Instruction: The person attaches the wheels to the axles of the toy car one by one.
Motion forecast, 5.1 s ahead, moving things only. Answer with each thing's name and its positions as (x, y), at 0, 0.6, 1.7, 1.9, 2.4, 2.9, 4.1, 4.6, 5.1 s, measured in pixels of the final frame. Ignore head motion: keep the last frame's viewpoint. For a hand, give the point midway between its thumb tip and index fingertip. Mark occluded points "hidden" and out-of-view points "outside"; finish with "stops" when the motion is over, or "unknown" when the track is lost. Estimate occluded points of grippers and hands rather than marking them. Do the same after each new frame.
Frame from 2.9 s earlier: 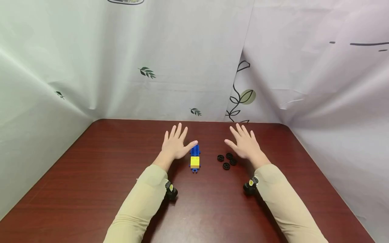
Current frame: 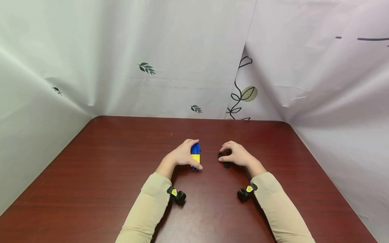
blue and yellow toy car body: (195, 155) (196, 153) (202, 149) (202, 149) (203, 148) stops
small black toy wheel: (221, 155) (221, 152) (221, 143) (221, 142) (219, 140) (217, 141) (214, 140) (214, 141) (212, 143)
left hand: (198, 153) (197, 150) (201, 144) (201, 144) (201, 143) (201, 144) (199, 141) stops
right hand: (218, 157) (218, 154) (217, 144) (217, 143) (216, 141) (216, 142) (213, 142) (211, 140) (208, 142)

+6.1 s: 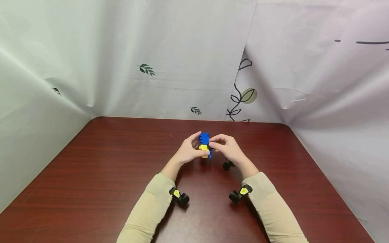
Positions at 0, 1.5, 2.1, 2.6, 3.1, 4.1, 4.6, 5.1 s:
right hand: (207, 143) (208, 138) (207, 139) (208, 139) (216, 140) (226, 149) (227, 152) (227, 154)

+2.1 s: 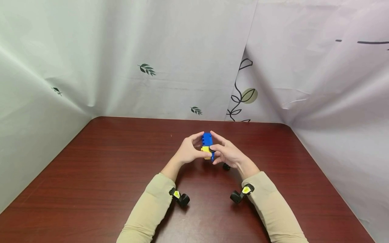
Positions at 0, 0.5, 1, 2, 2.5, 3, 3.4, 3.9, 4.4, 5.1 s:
small black toy wheel: (229, 157) (229, 157) (229, 157) (229, 157) (229, 157) (229, 157) (229, 157) (229, 156) (229, 154) (229, 146)
right hand: (208, 139) (208, 139) (217, 140) (226, 149) (227, 152) (228, 154) (227, 154) (226, 156) (226, 154) (226, 146)

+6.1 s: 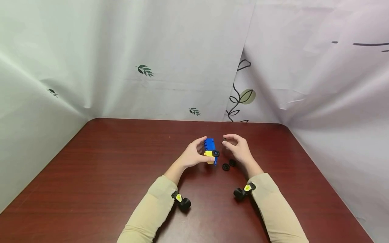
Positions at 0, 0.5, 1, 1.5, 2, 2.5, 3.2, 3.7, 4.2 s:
small black toy wheel: (216, 154) (216, 154) (217, 155) (218, 156) (219, 157) (219, 157) (223, 159) stops
small black toy wheel: (225, 140) (222, 142) stops
left hand: (207, 148) (208, 148) (209, 149) (210, 149) (211, 150) (212, 150) (215, 151) stops

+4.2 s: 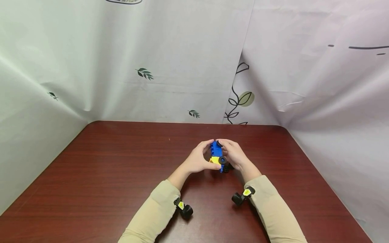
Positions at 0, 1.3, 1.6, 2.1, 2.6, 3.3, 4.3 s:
blue and yellow toy car body: (217, 156) (216, 154) (215, 154) (216, 155) (215, 152) (212, 151) (208, 148)
small black toy wheel: (222, 161) (221, 159) (221, 158) (221, 161) (219, 161) (214, 162) (210, 158)
small black toy wheel: (219, 144) (218, 142) (218, 142) (219, 143) (220, 143) (217, 146) (208, 150)
left hand: (215, 153) (214, 151) (214, 151) (214, 153) (213, 152) (206, 142) (204, 144)
right hand: (215, 141) (219, 140) (217, 141) (216, 142) (216, 141) (215, 142) (208, 146)

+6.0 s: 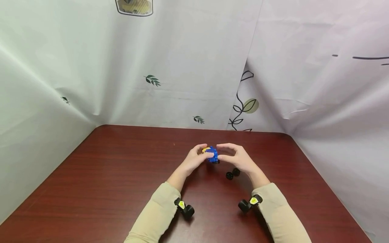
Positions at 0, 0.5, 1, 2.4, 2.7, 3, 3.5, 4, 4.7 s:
blue and yellow toy car body: (211, 154) (212, 158) (214, 160) stops
small black toy wheel: (230, 175) (230, 175) (230, 175) (229, 162) (227, 151) (222, 148) stops
left hand: (207, 149) (209, 154) (211, 157) stops
right hand: (215, 153) (223, 157) (225, 167) (225, 164) (223, 153) (219, 149) stops

